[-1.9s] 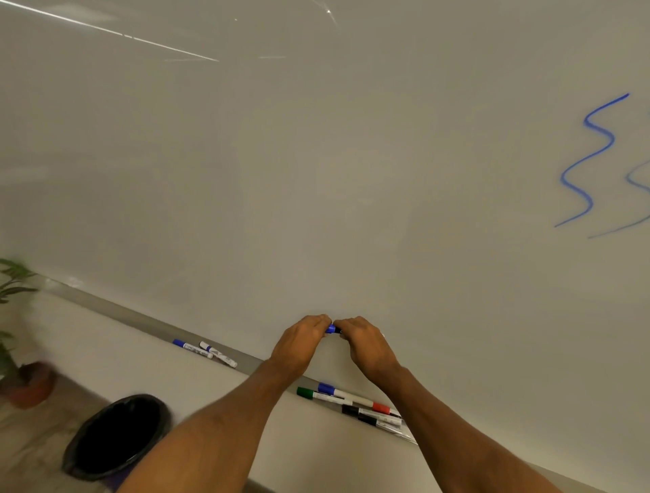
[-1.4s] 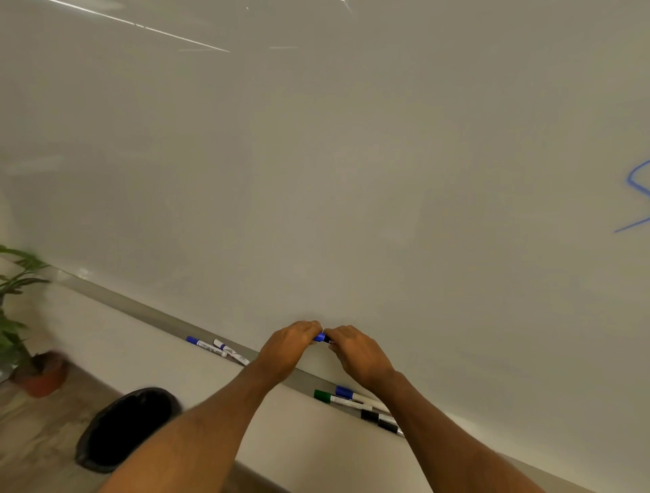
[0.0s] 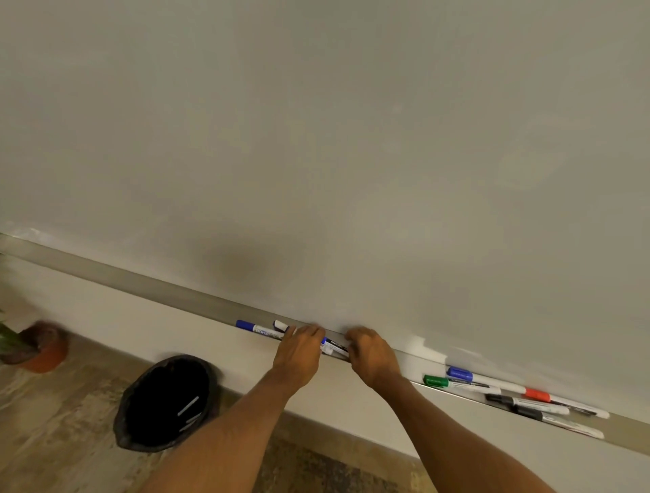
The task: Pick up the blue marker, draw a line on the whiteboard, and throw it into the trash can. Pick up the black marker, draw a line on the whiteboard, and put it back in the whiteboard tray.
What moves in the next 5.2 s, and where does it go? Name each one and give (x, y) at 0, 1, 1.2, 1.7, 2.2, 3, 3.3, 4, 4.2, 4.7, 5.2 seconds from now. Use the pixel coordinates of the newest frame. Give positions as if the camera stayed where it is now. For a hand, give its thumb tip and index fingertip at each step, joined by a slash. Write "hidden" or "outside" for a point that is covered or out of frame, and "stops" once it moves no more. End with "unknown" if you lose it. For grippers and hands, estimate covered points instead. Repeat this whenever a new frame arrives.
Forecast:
black-capped whiteboard marker: (528, 405) (528, 405) (528, 405) (528, 405) (528, 405) (626, 425) outside outside outside outside outside
left hand: (318, 345)/(325, 330) (458, 404)/(448, 364) (482, 418)/(468, 373) (550, 442)/(529, 391) (612, 466)/(587, 408) (618, 428)/(611, 408) outside outside outside outside unknown
right hand: (353, 344)/(348, 337) (470, 409)/(460, 373) (473, 435)/(476, 396) (533, 456)/(531, 403) (614, 465)/(601, 431) outside outside outside outside outside unknown

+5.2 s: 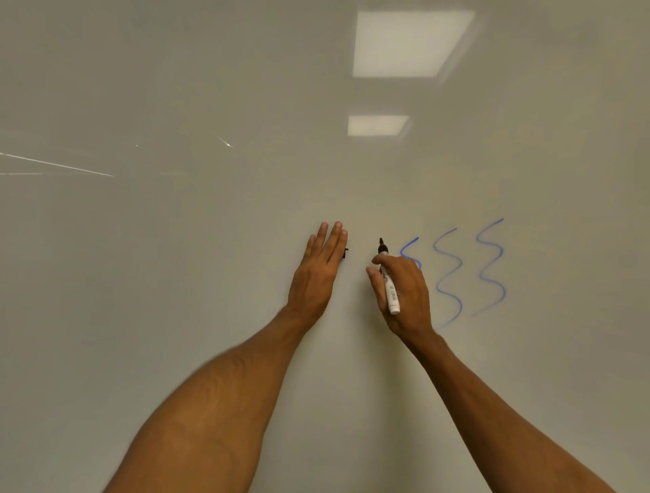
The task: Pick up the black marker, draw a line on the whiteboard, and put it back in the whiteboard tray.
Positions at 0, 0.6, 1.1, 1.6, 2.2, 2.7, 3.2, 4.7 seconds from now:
black-capped whiteboard marker: (388, 278) (383, 298) (393, 355) (355, 388) (337, 456) (322, 484) outside outside
left hand: (326, 265)/(337, 230) (324, 264)/(335, 235) (321, 266)/(335, 238) (309, 332)/(326, 302) outside/(290, 462) outside/(301, 467) outside/(289, 484) outside
right hand: (370, 268)/(377, 254) (377, 288)/(382, 274) (388, 343)/(389, 333) (357, 402)/(346, 375) (336, 472)/(326, 452) outside/(314, 487) outside/(298, 489) outside

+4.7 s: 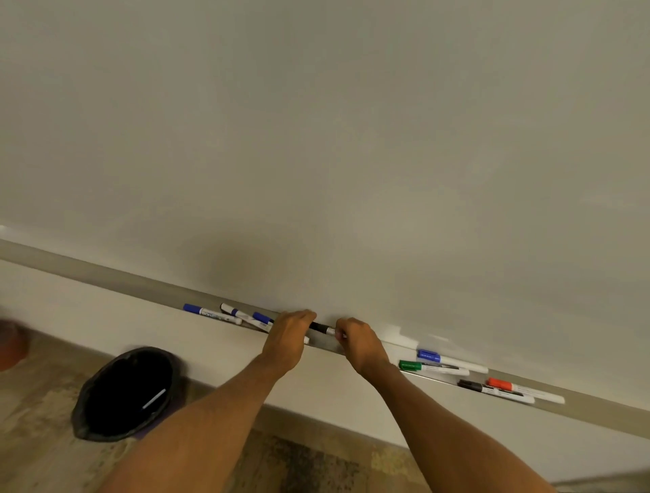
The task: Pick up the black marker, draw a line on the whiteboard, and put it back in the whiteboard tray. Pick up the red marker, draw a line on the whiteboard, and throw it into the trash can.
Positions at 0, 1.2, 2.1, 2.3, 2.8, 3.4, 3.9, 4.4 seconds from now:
black-capped whiteboard marker: (333, 331) (305, 331) stops
red-capped whiteboard marker: (525, 391) (525, 391) (525, 391) (525, 391) (552, 398) (553, 386) (568, 368) outside
left hand: (303, 324)/(313, 311) (348, 344)/(344, 323) (495, 410)/(484, 366) (515, 417)/(500, 372) (516, 419)/(497, 374) (527, 380)/(520, 374) (517, 384)/(523, 374) (556, 310)/(560, 300)
right hand: (347, 340)/(340, 342) (356, 357)/(362, 350) (512, 406)/(489, 368) (527, 404)/(512, 374) (543, 400)/(538, 389) (547, 393)/(548, 387) (561, 372)/(553, 361) (645, 309)/(632, 288)

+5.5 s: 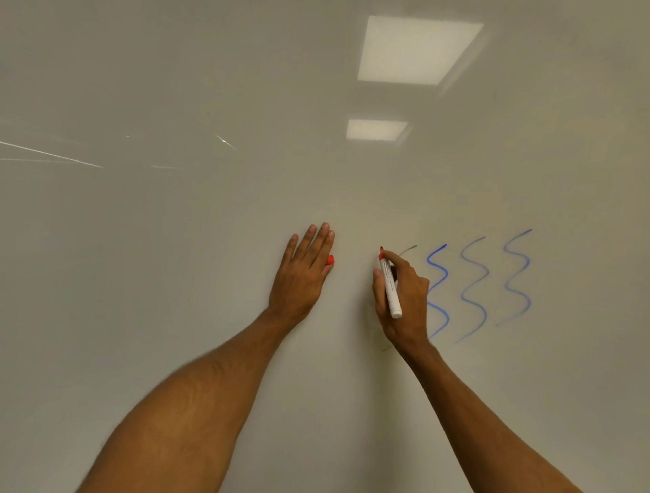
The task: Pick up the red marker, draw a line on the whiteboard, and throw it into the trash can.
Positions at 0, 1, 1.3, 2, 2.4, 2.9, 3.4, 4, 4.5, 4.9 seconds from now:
red-capped whiteboard marker: (390, 284) (372, 389) (354, 401) (354, 492) outside outside outside outside outside outside
left hand: (327, 259)/(325, 232) (323, 267)/(324, 241) (315, 312)/(316, 285) outside/(299, 476) outside outside outside outside outside outside
right hand: (378, 269)/(384, 252) (365, 379)/(363, 361) (361, 410)/(344, 382) outside/(340, 476) outside outside outside outside outside outside

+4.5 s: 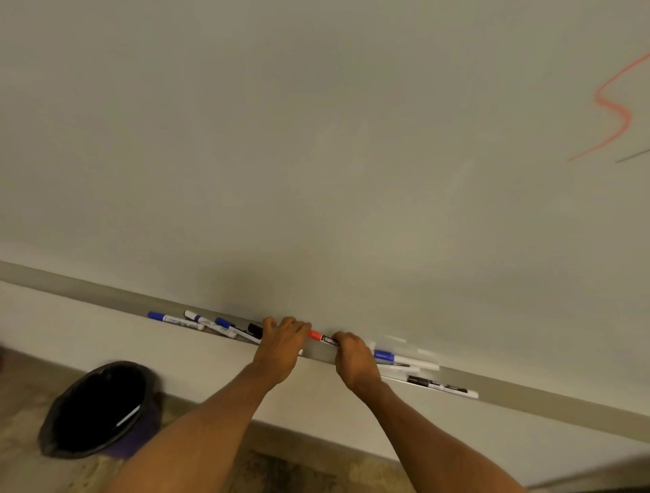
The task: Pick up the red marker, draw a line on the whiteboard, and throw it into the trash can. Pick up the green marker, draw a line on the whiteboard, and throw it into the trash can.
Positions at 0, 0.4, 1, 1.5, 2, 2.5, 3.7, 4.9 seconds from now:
red-capped whiteboard marker: (332, 342) (304, 339) (306, 348) stops
green-capped whiteboard marker: (392, 368) (392, 368) (392, 368) (392, 368) (392, 368) (464, 391) (475, 351) (643, 7)
left hand: (275, 381)/(300, 348) (265, 382)/(284, 351) (325, 361)/(327, 345) (392, 390)/(382, 354) (458, 410)/(443, 370) (444, 387)/(441, 372) (424, 374)/(434, 359) outside
right hand: (341, 348)/(333, 342) (311, 343)/(305, 336) (359, 366)/(359, 354) (390, 393)/(397, 364) (453, 414)/(455, 386) (481, 413)/(473, 377) (474, 350)/(456, 319) (643, 6)/outside

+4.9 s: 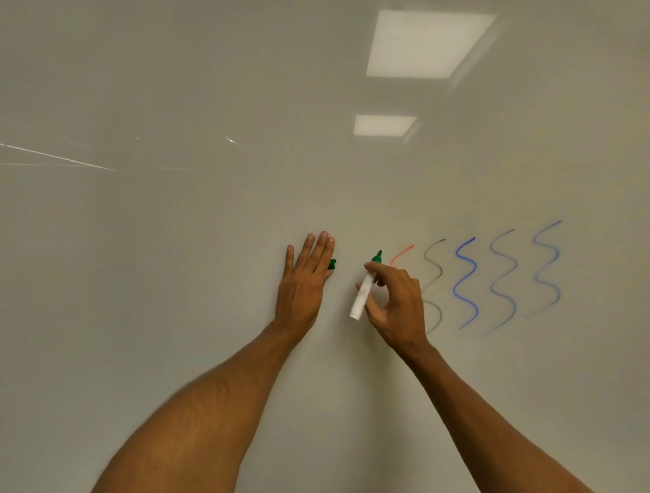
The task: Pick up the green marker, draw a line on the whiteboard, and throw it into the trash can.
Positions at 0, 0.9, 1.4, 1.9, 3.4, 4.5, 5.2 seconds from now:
green-capped whiteboard marker: (367, 285) (382, 330) (379, 384) (327, 414) outside outside outside
left hand: (326, 270)/(324, 238) (326, 271)/(324, 241) (321, 279)/(324, 248) (272, 396)/(278, 361) outside outside outside
right hand: (365, 286)/(370, 267) (371, 320)/(375, 311) (372, 376)/(375, 366) (323, 430)/(310, 404) outside outside outside

